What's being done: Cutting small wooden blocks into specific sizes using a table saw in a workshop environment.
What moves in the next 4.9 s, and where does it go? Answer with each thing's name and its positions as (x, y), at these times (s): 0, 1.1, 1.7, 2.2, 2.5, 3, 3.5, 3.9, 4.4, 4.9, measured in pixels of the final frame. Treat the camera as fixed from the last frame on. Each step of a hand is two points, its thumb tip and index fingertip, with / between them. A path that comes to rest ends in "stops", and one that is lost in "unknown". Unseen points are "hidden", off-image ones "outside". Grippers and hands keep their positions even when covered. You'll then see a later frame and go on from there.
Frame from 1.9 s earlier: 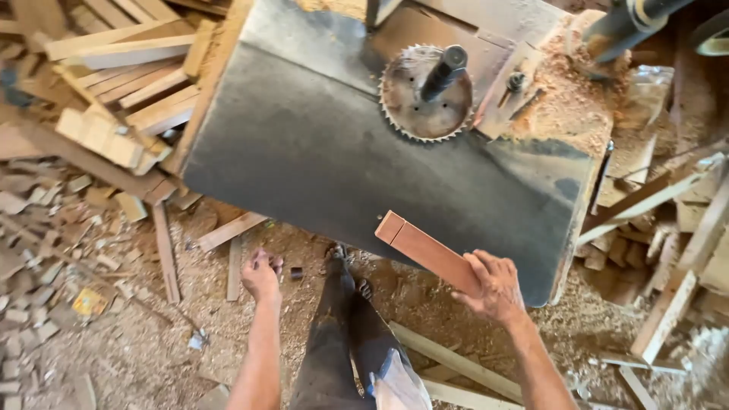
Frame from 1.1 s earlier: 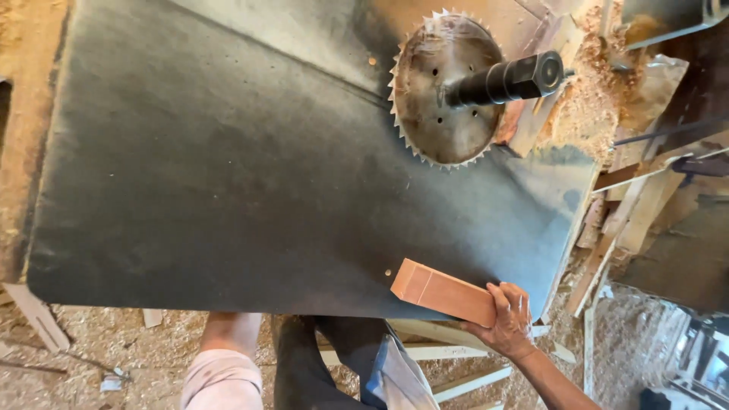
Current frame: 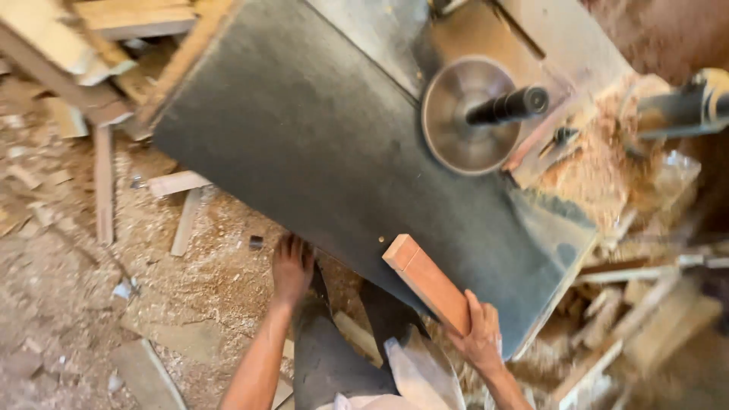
reddish-brown wooden block: (431, 284) (529, 293) (528, 266) (521, 241) (523, 240) (516, 232) (513, 225) (512, 223) (514, 228) (522, 256)
left hand: (310, 249)/(302, 237) (446, 289)/(440, 283) (525, 265)/(505, 270) (519, 240)/(505, 252) (521, 240)/(508, 253) (519, 235)/(507, 251) (515, 230)/(503, 247) (515, 227)/(502, 244) (513, 225)/(500, 243) (527, 261)/(508, 266)
right hand: (446, 326)/(469, 293) (539, 344)/(546, 312) (528, 316)/(561, 289) (521, 289)/(552, 263) (522, 287)/(552, 260) (517, 282)/(549, 256) (513, 278)/(545, 252) (510, 276)/(541, 249) (509, 276)/(540, 249) (517, 303)/(547, 278)

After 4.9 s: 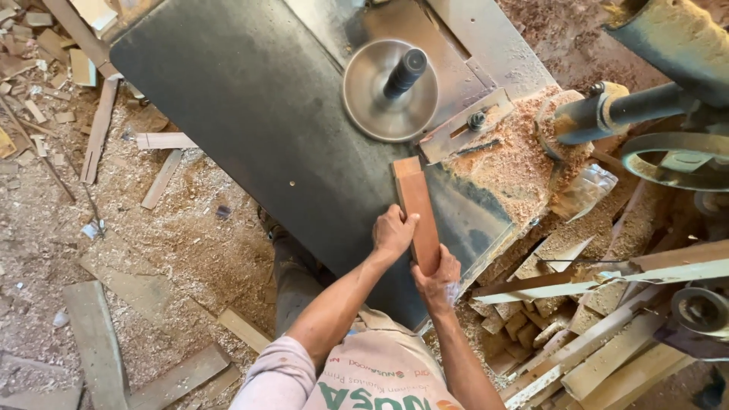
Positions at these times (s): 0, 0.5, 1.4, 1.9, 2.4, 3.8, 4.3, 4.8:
reddish-brown wooden block: (418, 215) (427, 236) (417, 198) (416, 192) (415, 188) (412, 247) (278, 305) outside
left hand: (416, 215)/(402, 221) (434, 235)/(408, 218) (417, 201)/(403, 212) (417, 197)/(405, 207) (414, 190)/(402, 200) (410, 234)/(385, 234) (268, 327)/(238, 293) outside
right hand: (412, 264)/(442, 243) (431, 279)/(432, 267) (411, 247)/(442, 225) (410, 242)/(440, 221) (409, 235)/(438, 215) (414, 297)/(436, 269) (301, 316)/(292, 278) (12, 263)/(3, 293)

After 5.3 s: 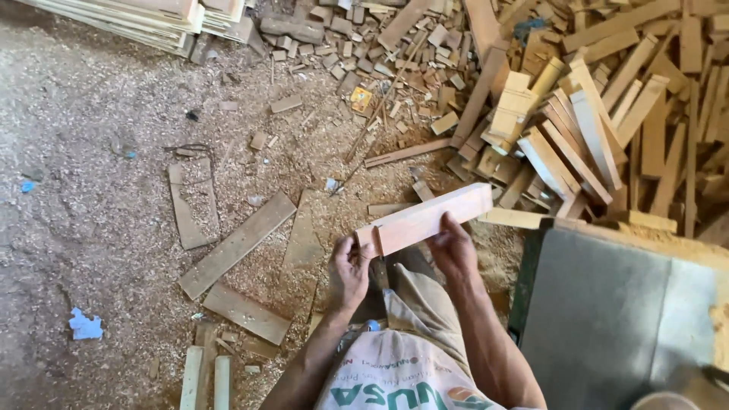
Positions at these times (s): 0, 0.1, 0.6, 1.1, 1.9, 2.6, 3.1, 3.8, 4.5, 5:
reddish-brown wooden block: (424, 220) (431, 179) (438, 112) (429, 61) outside outside outside outside outside outside
left hand: (371, 242)/(364, 236) (366, 204)/(362, 209) (301, 217)/(303, 216) (308, 148)/(303, 147) outside outside outside outside outside outside
right hand: (446, 212)/(442, 211) (456, 177)/(452, 178) (436, 119)/(441, 113) (425, 60)/(435, 65) outside outside outside outside outside outside

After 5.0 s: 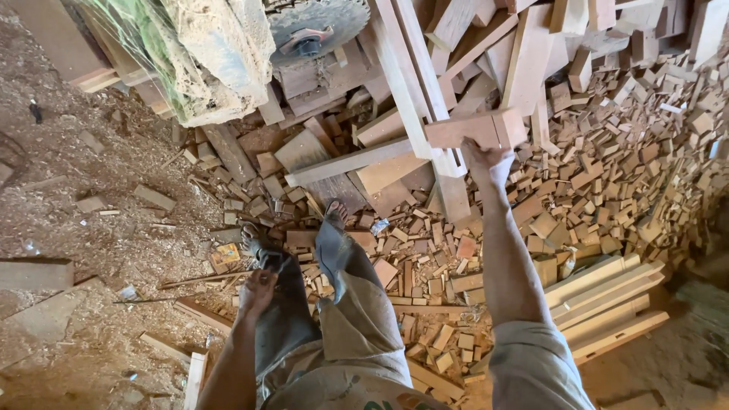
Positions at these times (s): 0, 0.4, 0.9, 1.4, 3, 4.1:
reddish-brown wooden block: (474, 130) (463, 109) (456, 152) (458, 209) (458, 169) (89, 336)
left hand: (282, 275)/(273, 277) (283, 273)/(275, 274) (277, 281)/(271, 282) (269, 283)/(260, 277) (185, 337)/(172, 334) outside/(57, 402)
right hand: (446, 143)/(469, 139) (447, 126)/(456, 131) (456, 167)/(437, 161) (367, 128)/(371, 132) (455, 173)/(473, 180) (100, 330)/(67, 346)

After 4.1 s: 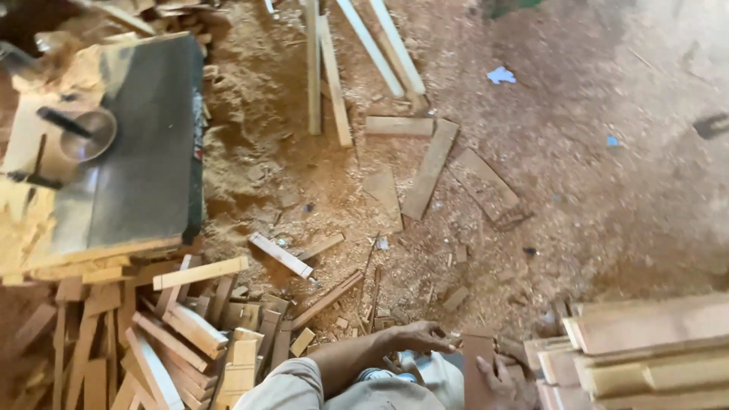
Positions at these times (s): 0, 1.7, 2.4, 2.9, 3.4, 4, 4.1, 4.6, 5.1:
reddish-brown wooden block: (478, 370) hidden (173, 69) (142, 66) (124, 70) (120, 76) stops
left hand: (452, 349)/(446, 344) (301, 209)/(306, 220) (182, 92)/(191, 99) (143, 68)/(154, 74) (127, 73)/(139, 76) (122, 77)/(131, 78) stops

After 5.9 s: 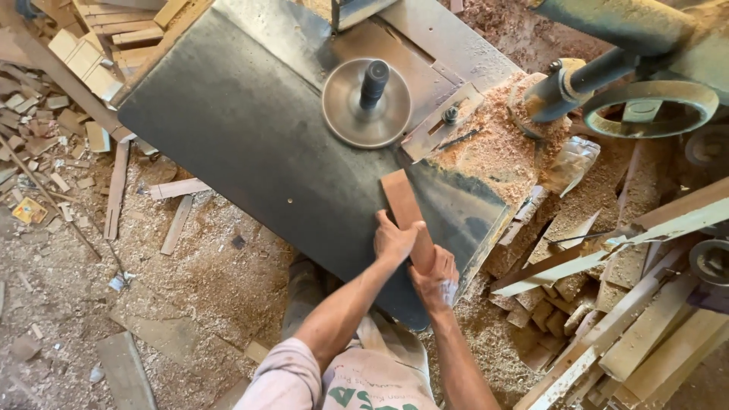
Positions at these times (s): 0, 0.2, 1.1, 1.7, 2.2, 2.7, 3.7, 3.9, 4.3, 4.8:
reddish-brown wooden block: (409, 221) (419, 242) (406, 209) (403, 196) (401, 189) (400, 185) (455, 315) (469, 325) (474, 354) (445, 361)
left hand: (419, 222)/(387, 214) (426, 233)/(392, 220) (406, 206)/(392, 216) (405, 193)/(391, 203) (401, 187)/(390, 197) (396, 184)/(388, 194) (485, 306)/(466, 263) (497, 344)/(500, 299) (494, 373)/(513, 343) (459, 334)/(457, 323)
right hand: (410, 266)/(434, 244) (413, 280)/(441, 255) (410, 253)/(433, 227) (405, 239)/(429, 214) (403, 233)/(426, 208) (400, 229)/(424, 204) (444, 362)/(444, 333) (419, 361)/(442, 337) (434, 362)/(464, 354) (424, 389)/(453, 389)

